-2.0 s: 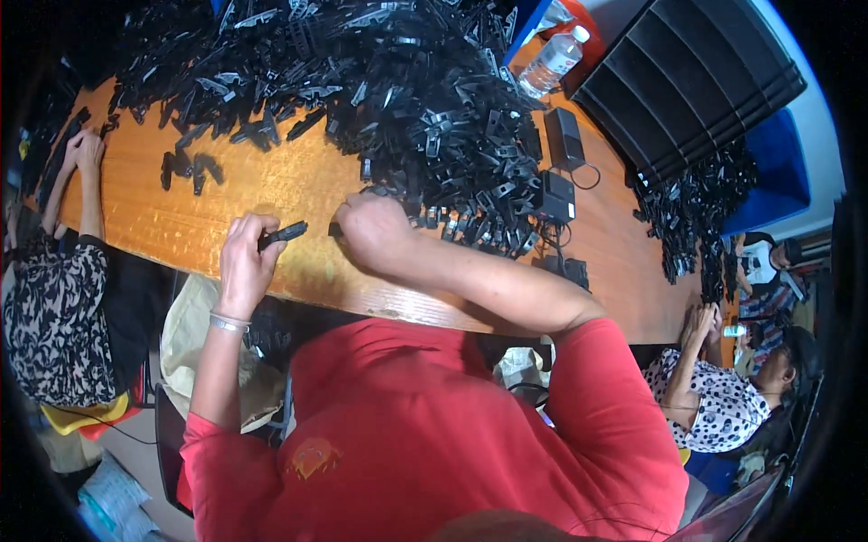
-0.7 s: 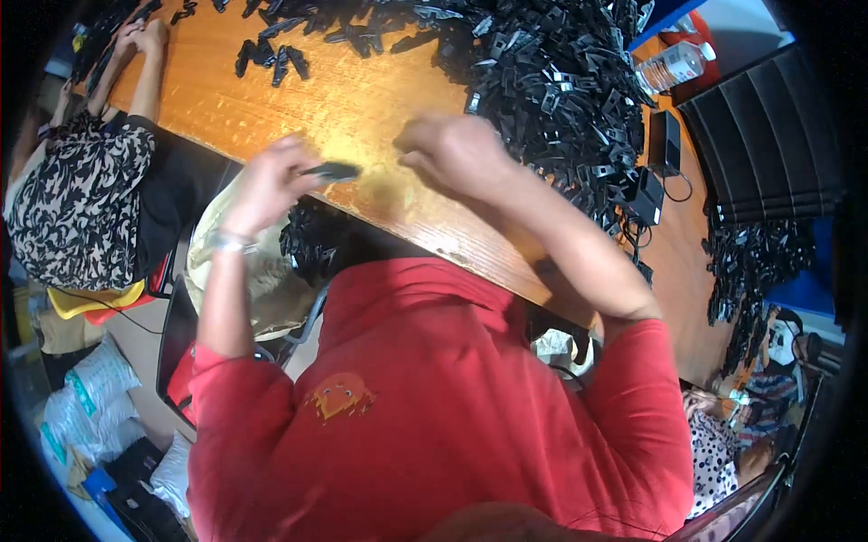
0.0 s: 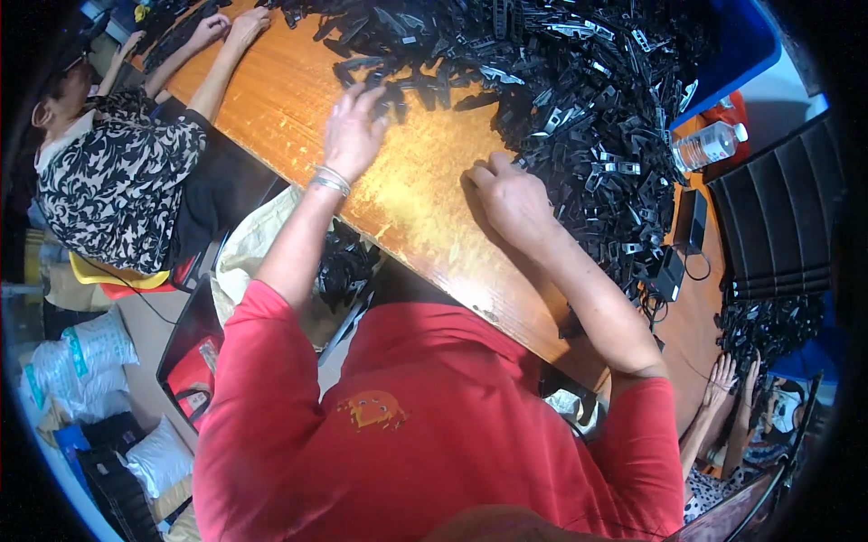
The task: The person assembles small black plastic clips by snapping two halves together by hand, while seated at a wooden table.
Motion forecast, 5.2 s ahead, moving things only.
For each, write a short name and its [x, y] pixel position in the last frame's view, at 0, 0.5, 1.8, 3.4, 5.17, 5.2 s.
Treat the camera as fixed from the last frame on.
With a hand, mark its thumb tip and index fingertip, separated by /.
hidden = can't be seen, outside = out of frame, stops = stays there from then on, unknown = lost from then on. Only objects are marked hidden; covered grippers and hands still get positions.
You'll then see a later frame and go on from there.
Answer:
long black clip half: hidden [429, 149] [417, 201] hidden hidden hidden
short black clip half: hidden [475, 180] [445, 203] hidden hidden hidden
long black clip half: hidden [420, 122] [410, 137] [404, 145] hidden hidden
left hand: [383, 120]/[380, 89] [410, 165]/[411, 143] [413, 210]/[412, 198] [413, 163]/[402, 153] [455, 171]/[454, 166] [451, 177]/[449, 172]
right hand: [479, 191]/[481, 184] [474, 221]/[475, 210] [449, 212]/[451, 201] [469, 218]/[468, 201] [484, 207]/[486, 198] [478, 209]/[481, 200]

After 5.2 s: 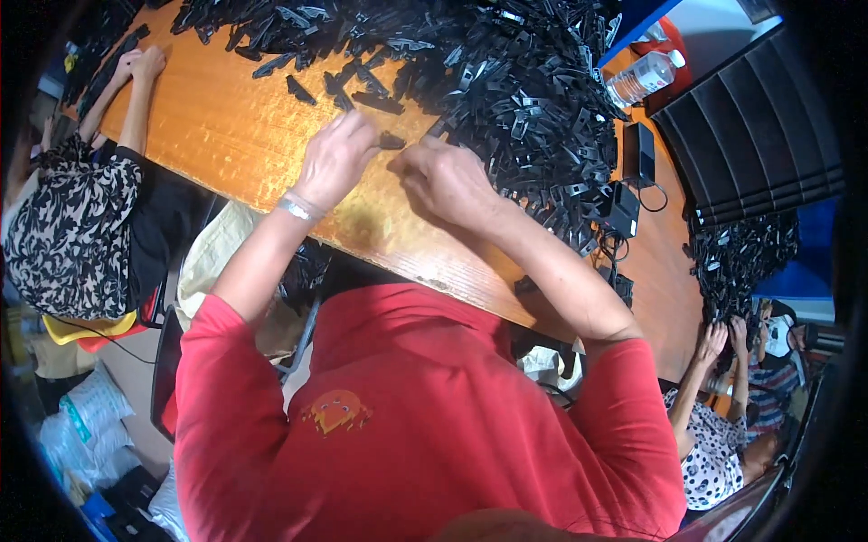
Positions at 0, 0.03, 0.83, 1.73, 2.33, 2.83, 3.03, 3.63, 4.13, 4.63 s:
long black clip half: [387, 141] [386, 144] [361, 162] [333, 200] hidden hidden hidden hidden hidden hidden
short black clip half: hidden hidden [391, 189] [351, 201] hidden hidden hidden hidden hidden hidden
long black clip half: hidden hidden hidden hidden [432, 134] [384, 171] [382, 184] [367, 188] [357, 180] hidden
short black clip half: hidden hidden hidden hidden hidden [420, 157] [420, 157] [394, 186] [371, 178] hidden
left hand: [375, 147]/[372, 141] [372, 153]/[369, 148] [387, 194]/[381, 192] [317, 207]/[319, 195] [430, 142]/[439, 125] [376, 168]/[388, 154] [365, 186]/[373, 168] [358, 196]/[356, 180] [363, 191]/[361, 178] [310, 138]/[322, 112]
right hand: [410, 176]/[410, 166] [404, 179]/[406, 169] [394, 208]/[397, 194] [374, 203]/[370, 194] [454, 188]/[450, 178] [437, 201]/[438, 193] [439, 197]/[441, 188] [399, 198]/[399, 179] [377, 187]/[376, 176] [421, 175]/[414, 166]

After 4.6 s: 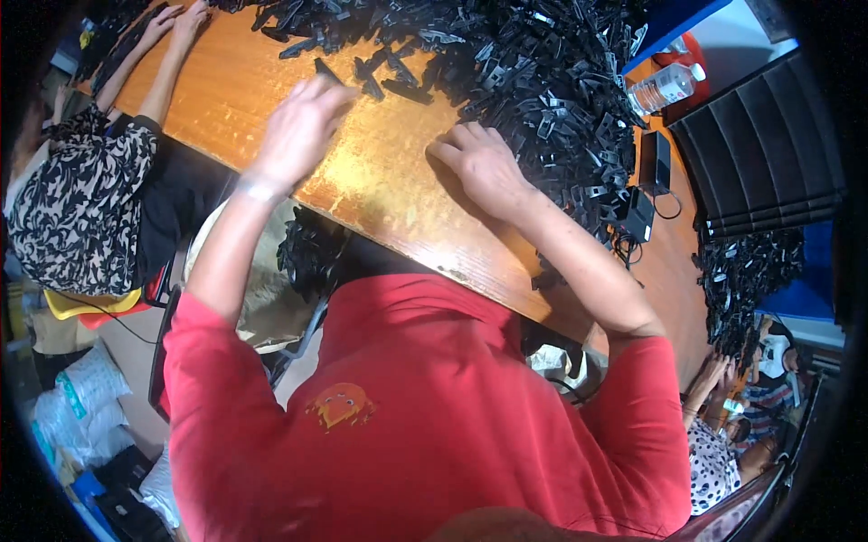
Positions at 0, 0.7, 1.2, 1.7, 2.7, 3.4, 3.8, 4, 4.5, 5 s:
long black clip half: [368, 79] [409, 162] [386, 155] [386, 155] hidden hidden hidden hidden hidden hidden
short black clip half: hidden [442, 185] [413, 154] [400, 156] hidden hidden hidden hidden hidden hidden
long black clip half: [407, 91] [407, 91] [407, 91] [407, 91] [406, 104] [377, 156] [378, 158] [361, 168] hidden hidden
short black clip half: hidden hidden hidden hidden hidden [407, 158] [393, 159] [373, 167] hidden hidden
long black clip half: [327, 72] [327, 72] [327, 72] [327, 72] [327, 72] [327, 72] [327, 72] [327, 72] [327, 72] [338, 92]
left hand: [337, 121]/[350, 96] [398, 175]/[415, 150] [378, 167]/[377, 147] [384, 165]/[379, 155] [397, 112]/[394, 103] [366, 163]/[364, 148] [373, 166]/[367, 153] [357, 170]/[352, 160] [314, 110]/[322, 92] [339, 102]/[335, 87]
right hand: [446, 164]/[439, 155] [448, 192]/[446, 186] [419, 165]/[419, 148] [401, 168]/[399, 154] [464, 161]/[468, 151] [408, 171]/[406, 156] [397, 165]/[395, 152] [387, 170]/[391, 162] [466, 188]/[463, 170] [425, 187]/[426, 171]

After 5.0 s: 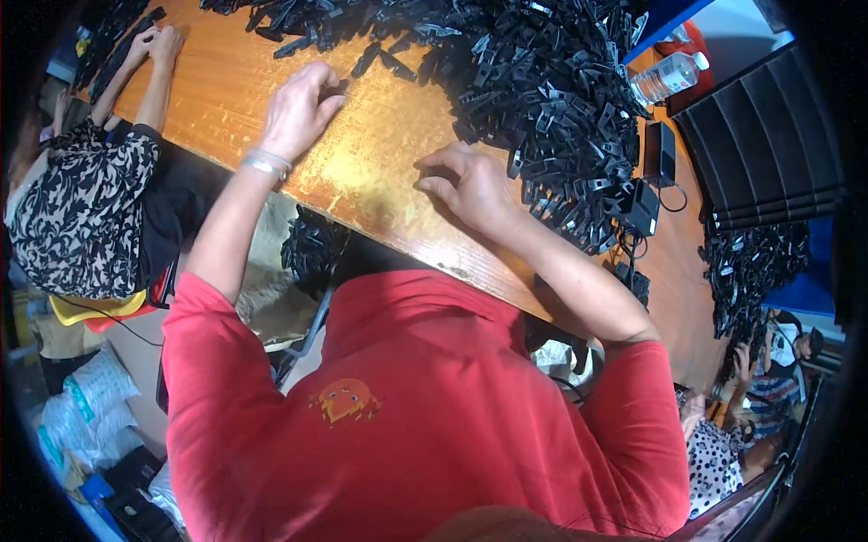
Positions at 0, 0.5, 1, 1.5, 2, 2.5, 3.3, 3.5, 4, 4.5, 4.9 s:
long black clip half: [334, 89] [372, 155] [365, 154] hidden hidden hidden hidden hidden hidden hidden hidden
short black clip half: [434, 172] [407, 153] [382, 150] hidden hidden hidden hidden hidden hidden hidden hidden
long black clip half: hidden hidden hidden hidden hidden [418, 125] [400, 164] [400, 163] [394, 165] [296, 222] hidden
short black clip half: hidden hidden hidden hidden hidden hidden [450, 171] [452, 176] [422, 159] [311, 223] hidden
left hand: [335, 100]/[331, 85] [367, 162]/[363, 150] [373, 162]/[366, 150] [369, 133]/[373, 119] [482, 111]/[476, 99] [404, 137]/[400, 127] [386, 174]/[385, 158] [386, 173]/[384, 158] [387, 175]/[383, 162] [281, 213]/[288, 195] [386, 79]/[400, 64]
right hand: [424, 183]/[425, 167] [421, 170]/[425, 155] [391, 159]/[389, 148] [458, 146]/[464, 138] [471, 153]/[474, 146] [480, 162]/[479, 149] [442, 183]/[453, 170] [453, 186]/[457, 171] [432, 168]/[433, 154] [416, 182]/[422, 172] [458, 162]/[466, 157]

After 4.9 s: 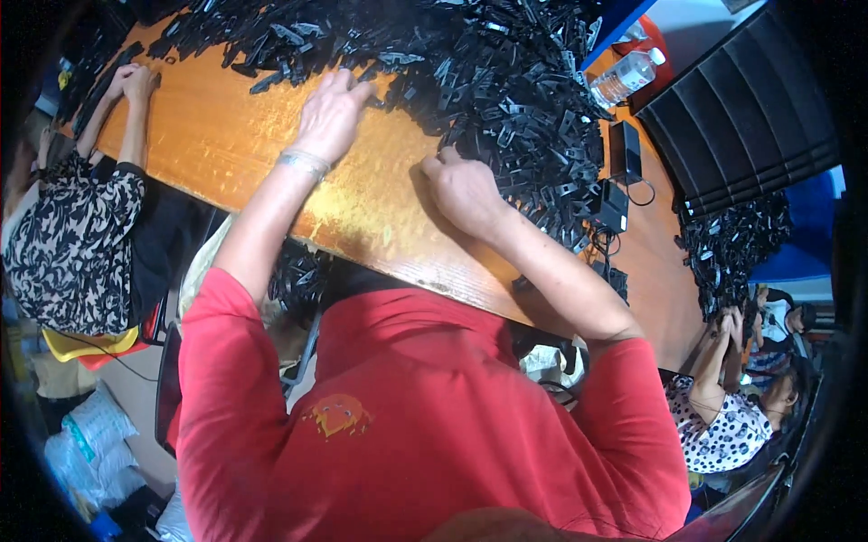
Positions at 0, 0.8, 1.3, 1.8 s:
long black clip half: [370, 99] [377, 155] [361, 156] hidden
short black clip half: hidden [405, 154] [374, 157] hidden
left hand: [355, 108]/[367, 93] [360, 158]/[363, 143] [360, 167]/[356, 158] [330, 139]/[344, 116]
right hand: [428, 181]/[435, 176] [409, 167]/[419, 159] [375, 169]/[372, 154] [413, 126]/[415, 116]

